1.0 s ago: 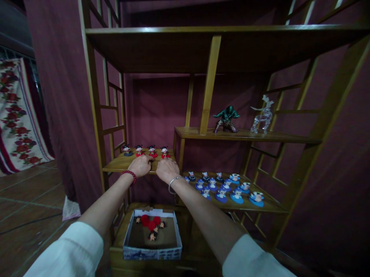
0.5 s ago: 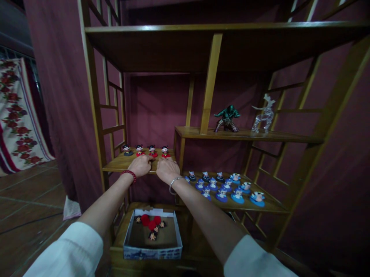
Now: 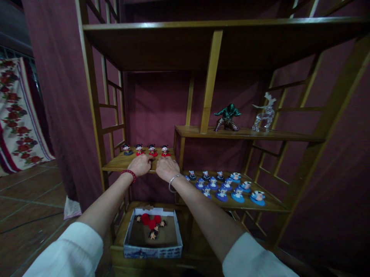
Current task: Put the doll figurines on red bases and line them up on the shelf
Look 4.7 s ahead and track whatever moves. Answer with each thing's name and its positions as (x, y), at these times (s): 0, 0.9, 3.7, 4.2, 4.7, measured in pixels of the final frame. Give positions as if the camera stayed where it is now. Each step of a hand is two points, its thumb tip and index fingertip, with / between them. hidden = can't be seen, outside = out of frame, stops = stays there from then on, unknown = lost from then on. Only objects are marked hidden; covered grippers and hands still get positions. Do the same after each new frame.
left hand: (149, 162)/(155, 159) (148, 172)/(154, 169) (147, 228)/(146, 223) (147, 226)/(146, 222) unknown
right hand: (160, 165)/(159, 164) (157, 170)/(153, 167) (162, 231)/(161, 220) (161, 228)/(159, 230) (158, 238)/(152, 228)

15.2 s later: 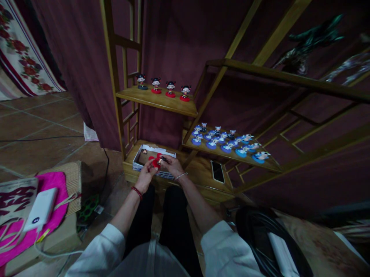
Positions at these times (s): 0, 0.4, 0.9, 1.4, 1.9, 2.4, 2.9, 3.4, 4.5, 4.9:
small black-haired doll figurine: (161, 160) (161, 160) (161, 161) (160, 161) (159, 161) (159, 161) (159, 161) (158, 158) (157, 157) (155, 154)
right hand: (160, 162)/(159, 157) (160, 162)/(158, 157) (160, 163)/(158, 158) (159, 162)/(155, 158) (158, 163)/(155, 158) (158, 162)/(155, 158) (158, 163)/(154, 158) (157, 161)/(154, 153) (157, 161)/(154, 150) (157, 163)/(156, 149)

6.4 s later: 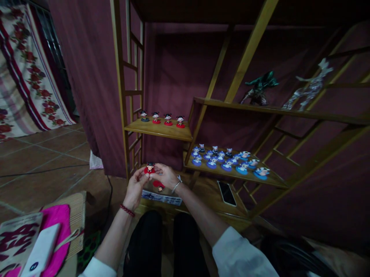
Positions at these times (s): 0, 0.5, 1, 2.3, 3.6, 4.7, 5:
small black-haired doll figurine: (150, 167) (148, 156) (145, 142) (145, 122) (143, 118) stops
round red base: (149, 171) (147, 160) (144, 147) (144, 128) (143, 122) stops
left hand: (149, 174)/(148, 168) (145, 161)/(144, 156) (142, 149)/(139, 146) (139, 133)/(139, 126) (140, 128)/(142, 123) stops
right hand: (149, 176)/(150, 170) (146, 164)/(147, 157) (144, 152)/(144, 145) (142, 130)/(143, 125) (141, 125)/(145, 117) stops

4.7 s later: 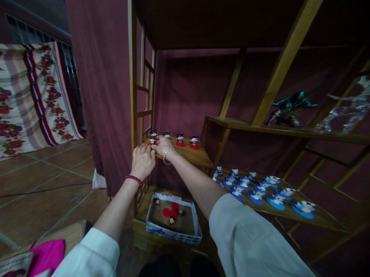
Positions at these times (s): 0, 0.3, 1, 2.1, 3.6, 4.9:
left hand: (154, 151)/(155, 147) (154, 151)/(154, 147) (155, 151)/(152, 146) (154, 152)/(152, 145) (168, 206)/(168, 199) (175, 233)/(175, 231)
right hand: (152, 146)/(154, 140) (152, 146)/(154, 141) (153, 146)/(154, 142) (154, 147)/(157, 142) (166, 198)/(161, 197) (174, 224)/(170, 218)

